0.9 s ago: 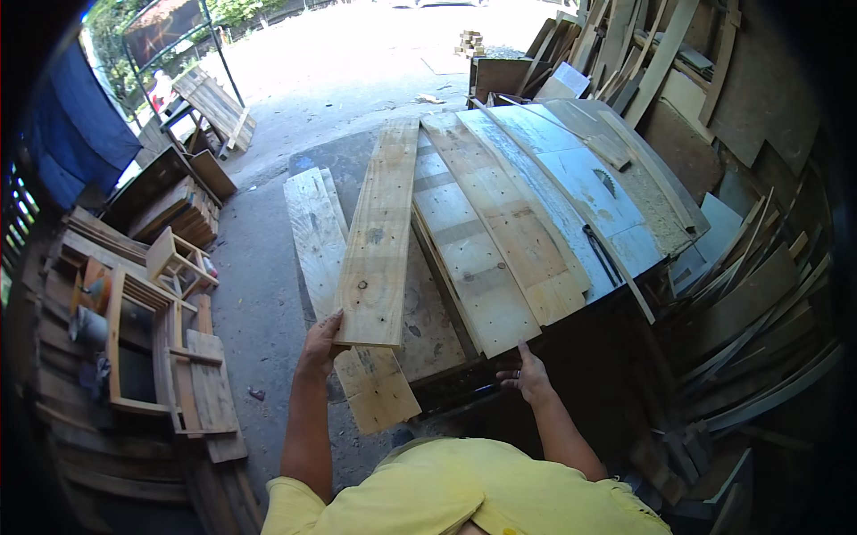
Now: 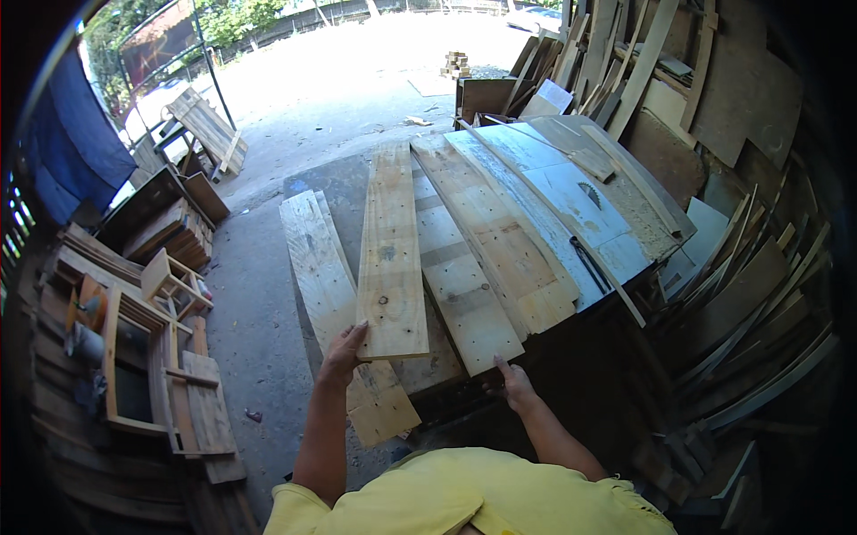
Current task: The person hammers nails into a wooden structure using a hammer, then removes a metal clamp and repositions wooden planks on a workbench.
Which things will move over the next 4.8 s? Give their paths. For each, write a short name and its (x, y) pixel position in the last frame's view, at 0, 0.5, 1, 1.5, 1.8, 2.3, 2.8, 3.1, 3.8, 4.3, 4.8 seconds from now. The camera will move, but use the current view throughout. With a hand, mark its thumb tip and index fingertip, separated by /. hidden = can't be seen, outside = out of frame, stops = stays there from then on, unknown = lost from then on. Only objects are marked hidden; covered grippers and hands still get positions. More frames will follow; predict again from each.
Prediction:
knotty wooden plank with grey stain: (392, 251) (413, 255) (456, 273) (463, 306) (453, 333) (348, 308) (341, 317) (346, 330) (355, 383) (368, 463) (354, 498)
left hand: (364, 322)/(372, 327) (403, 331)/(406, 339) (488, 378)/(473, 388) (440, 296)/(453, 302) (442, 330)/(442, 328) (330, 306)/(334, 320) (283, 312)/(291, 319) (300, 296)/(307, 300) (292, 317)/(301, 327) (309, 369)/(322, 371) (318, 387)/(349, 392)
right hand: (499, 357)/(491, 369) (497, 364)/(491, 377) (511, 382)/(493, 382) (512, 458)/(514, 451) (487, 496)/(493, 484) (411, 449)/(420, 443) (382, 409)/(428, 418) (383, 409)/(424, 419) (386, 447)/(436, 456) outside outside

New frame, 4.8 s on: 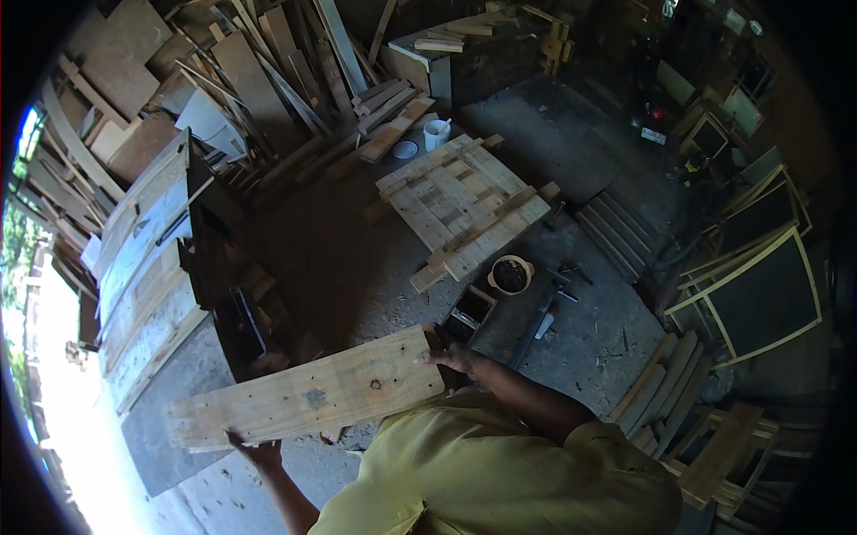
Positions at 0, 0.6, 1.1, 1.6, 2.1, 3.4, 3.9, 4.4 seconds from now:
knotty wooden plank with grey stain: (308, 397) (306, 428) (311, 435) (444, 437) (595, 370) (652, 168) (610, 141) (560, 135)
stack of pale wooden planks: hidden hidden hidden hidden (598, 331) hidden hidden (573, 138)
left hand: (225, 436)/(241, 416) (226, 439)/(235, 411) (226, 438)/(237, 410) (331, 453)/(337, 419) (478, 384)/(491, 348) (615, 187)/(608, 182) (597, 170)/(586, 170) (562, 162)/(556, 168)
right hand: (417, 364)/(418, 330) (435, 417)/(439, 389) (439, 439)/(440, 407) (579, 411)/(576, 389) (682, 368)/(692, 330) (693, 155)/(687, 151) (637, 111)/(630, 110) (567, 90)/(561, 95)

